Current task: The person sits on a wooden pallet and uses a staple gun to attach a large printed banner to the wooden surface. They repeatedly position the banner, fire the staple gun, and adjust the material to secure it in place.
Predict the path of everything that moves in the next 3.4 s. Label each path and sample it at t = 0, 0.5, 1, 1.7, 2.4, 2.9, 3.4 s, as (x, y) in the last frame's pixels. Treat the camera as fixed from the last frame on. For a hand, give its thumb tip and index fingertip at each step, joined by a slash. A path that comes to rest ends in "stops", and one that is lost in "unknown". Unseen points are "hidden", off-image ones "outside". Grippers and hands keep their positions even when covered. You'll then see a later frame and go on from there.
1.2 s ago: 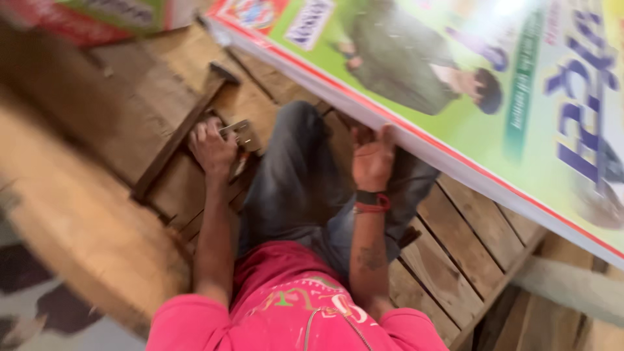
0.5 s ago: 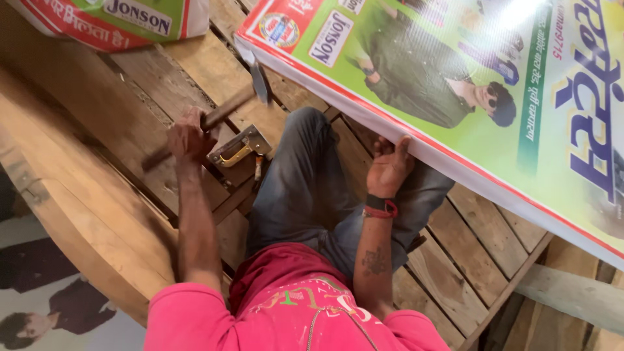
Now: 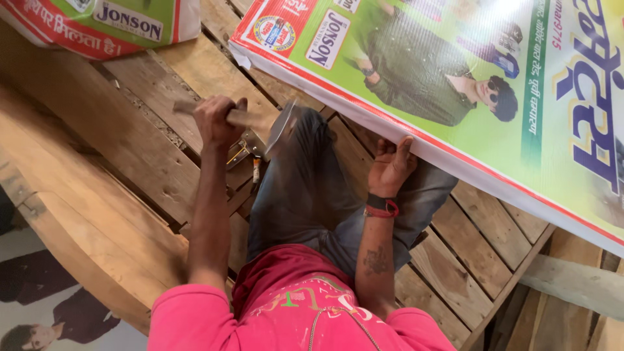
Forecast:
wooden-handled hammer: (239, 118) (247, 123) (250, 107) (247, 108) (248, 106) (223, 117) (188, 115)
left hand: (246, 100)/(232, 114) (246, 99)/(234, 113) (251, 93)/(239, 105) (250, 89)/(237, 101) (254, 88)/(241, 98) (232, 98)/(219, 108) (200, 115)/(193, 109)
right hand: (411, 141)/(408, 134) (409, 140)/(410, 132) (407, 139)/(405, 132) (405, 143)/(403, 135) (404, 143)/(403, 135) (401, 146)/(401, 141) (399, 146)/(396, 138)

